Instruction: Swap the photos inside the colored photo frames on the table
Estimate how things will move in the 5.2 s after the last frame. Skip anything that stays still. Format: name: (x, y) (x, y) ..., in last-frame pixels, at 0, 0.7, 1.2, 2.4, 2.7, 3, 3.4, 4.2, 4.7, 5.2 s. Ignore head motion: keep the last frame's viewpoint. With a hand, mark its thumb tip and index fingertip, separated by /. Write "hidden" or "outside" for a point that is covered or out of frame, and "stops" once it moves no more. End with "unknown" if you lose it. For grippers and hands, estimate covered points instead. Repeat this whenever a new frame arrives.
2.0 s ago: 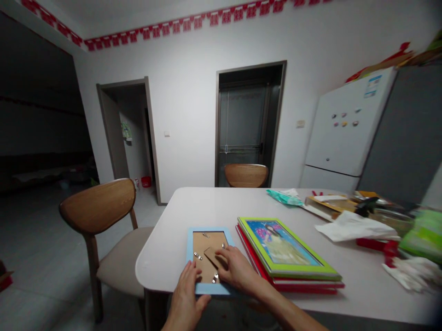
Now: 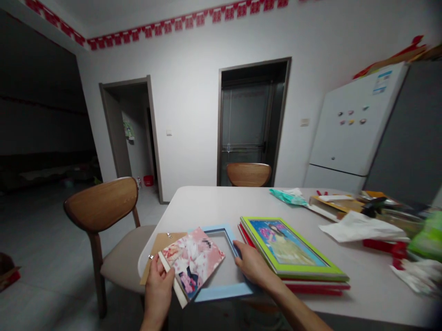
light blue photo frame: (221, 262) (213, 261) stops
brown backing board with stand: (160, 252) (160, 252) (160, 252) (160, 252) (160, 252) (160, 252) (160, 252) (160, 252) (160, 252) (162, 261)
pink portrait photo: (193, 262) (207, 273) (212, 244) hidden hidden hidden hidden hidden hidden hidden
cream printed paper insert: (173, 284) (207, 305) (207, 246) (213, 250) (211, 252) (214, 254) (214, 253) (213, 252) (213, 255) (212, 257)
left hand: (175, 264)/(164, 250) (191, 273)/(186, 269) (210, 269)/(204, 247) (212, 308)/(209, 270) (217, 306)/(212, 269) (219, 308)/(217, 288) (215, 308)/(217, 290) (212, 305)/(218, 287) (211, 304)/(216, 285) (183, 293)/(187, 266)
right hand: (241, 256)/(234, 241) (225, 265)/(220, 261) (214, 249)/(211, 234) (233, 253)/(226, 245) (232, 260)/(225, 250) (231, 251)/(227, 241) (231, 248)/(229, 238) (229, 249)/(225, 246) (224, 260)/(222, 255) (216, 262)/(214, 258)

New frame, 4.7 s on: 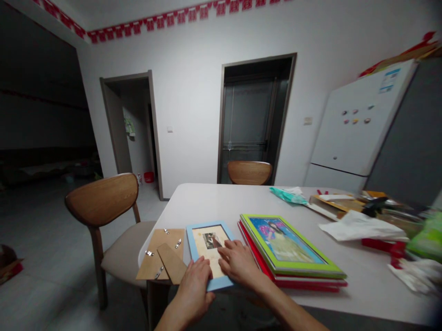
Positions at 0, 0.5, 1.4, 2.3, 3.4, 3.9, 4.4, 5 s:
brown backing board with stand: (163, 254) (162, 255) (211, 250) (210, 250) (211, 257) stops
left hand: (209, 299)/(215, 280) (182, 288)/(186, 261) (203, 275)/(205, 264) (203, 287)/(206, 273) (205, 294)/(205, 267) (205, 296)/(206, 268) (205, 299)/(205, 267) (204, 304)/(206, 272)
right hand: (223, 256)/(221, 252) (214, 258)/(213, 254) (233, 265)/(223, 253) (216, 279)/(209, 278) (230, 253)/(228, 258) (208, 256)/(205, 259) (203, 250)/(197, 251) (210, 233)/(211, 235)

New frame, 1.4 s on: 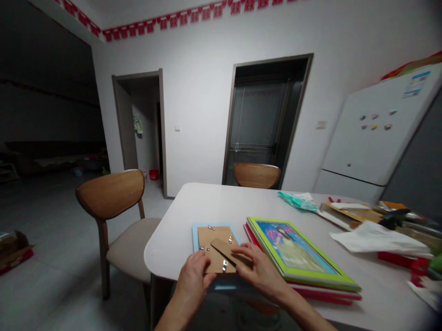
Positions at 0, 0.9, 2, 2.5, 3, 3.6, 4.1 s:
light blue photo frame: (217, 257) (217, 257) (220, 260) (219, 258) (220, 261) (218, 264) (221, 267)
brown backing board with stand: (218, 250) (216, 250) (218, 257) (218, 257) (218, 257) (218, 257) (222, 264)
left hand: (209, 274)/(211, 263) (208, 286)/(210, 272) (210, 294)/(210, 266) (209, 295)/(211, 267) (209, 298)/(210, 266) (209, 303)/(211, 271) (221, 314)/(223, 286)
right hand: (239, 266)/(229, 254) (222, 279)/(214, 278) (236, 254)/(233, 259) (213, 255)/(210, 258) (208, 250)/(202, 250) (215, 233)/(216, 235) (223, 228)/(221, 230)

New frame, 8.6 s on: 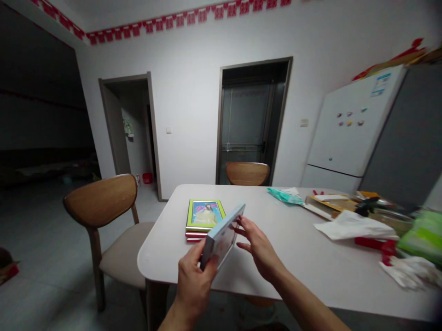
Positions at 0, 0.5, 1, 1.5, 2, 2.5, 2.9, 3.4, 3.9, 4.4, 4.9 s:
light blue photo frame: (224, 238) (222, 279) (219, 267) (217, 267) (218, 269) (218, 268) (218, 267) (219, 267) (221, 270) stops
brown backing board with stand: hidden (221, 276) (217, 263) (217, 265) (217, 265) (217, 265) (217, 265) (217, 265) (221, 264) (171, 254) (174, 258)
pink portrait photo: (225, 243) hidden hidden hidden hidden hidden hidden hidden hidden (206, 256) (207, 253)
left hand: (215, 255)/(216, 241) (254, 323)/(260, 305) (242, 307)/(246, 285) (201, 274)/(197, 251) (201, 272)/(198, 251) (201, 273)/(199, 250) (201, 273)/(198, 251) (200, 273)/(198, 251) (204, 267)/(198, 249) (163, 249)/(161, 244) (174, 260)/(173, 243)
right hand: (241, 222)/(237, 214) (238, 258)/(231, 245) (236, 251)/(232, 242) (233, 252)/(229, 250) (203, 263)/(201, 262) (213, 240)/(212, 242) (214, 245)/(211, 241) (226, 291)/(221, 279) (230, 268)/(221, 253) (230, 249)/(228, 240) (236, 260)/(234, 249)

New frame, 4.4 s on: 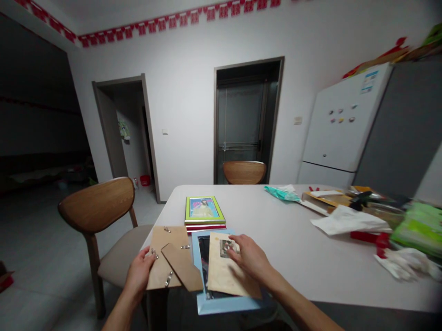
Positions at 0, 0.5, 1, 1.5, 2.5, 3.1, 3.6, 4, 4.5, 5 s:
light blue photo frame: (222, 270) (223, 270) (231, 266) (233, 261) (236, 268) stops
brown backing board with stand: (170, 257) (173, 261) (168, 265) (168, 265) (168, 265) (168, 265) (168, 265) (168, 265) (170, 263) (197, 260)
pink portrait photo: (205, 258) (206, 255) (208, 251) (209, 247) (203, 264) hidden hidden hidden hidden hidden
cream printed paper insert: (229, 264) (222, 266) (228, 262) (208, 247) hidden (224, 251) (236, 263) stops
left hand: (161, 253)/(160, 247) (173, 264)/(172, 247) (216, 287)/(211, 263) (210, 267)/(209, 244) (201, 298)/(210, 271) (214, 266)/(207, 251) (231, 315)/(224, 281) (231, 321)/(228, 287) (158, 292)/(159, 270) (194, 291)/(191, 269)
right hand: (229, 250)/(227, 241) (235, 261)/(233, 249) (247, 250)/(244, 232) (247, 244)/(244, 227) (254, 253)/(250, 245) (236, 243)/(230, 234) (244, 246)/(234, 242) (243, 251)/(243, 247) (182, 285)/(184, 267) (216, 286)/(208, 258)

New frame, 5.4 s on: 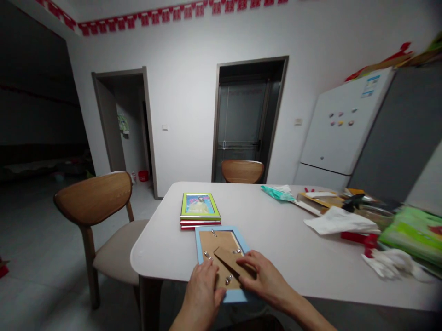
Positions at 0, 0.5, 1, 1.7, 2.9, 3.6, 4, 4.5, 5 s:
light blue photo frame: (224, 260) (226, 260) (212, 260) (213, 260) (208, 263) (205, 259) (210, 264) (231, 232) (271, 241)
brown backing board with stand: (222, 257) (226, 259) (211, 259) (211, 259) (211, 259) (211, 259) (211, 262) hidden hidden
left hand: (221, 290)/(221, 269) (219, 302)/(215, 272) (213, 309)/(209, 279) (212, 307)/(208, 277) (211, 312)/(208, 277) (211, 312)/(207, 278) (214, 316)/(212, 277) (227, 263)/(224, 253) (250, 266)/(242, 244)
right hand: (244, 276)/(235, 265) (245, 276)/(236, 265) (221, 288)/(215, 284) (230, 255)/(226, 256) (198, 258)/(197, 265) (205, 233)/(207, 238) (206, 230)/(207, 233) (233, 242)/(225, 240) (283, 235)/(274, 227)

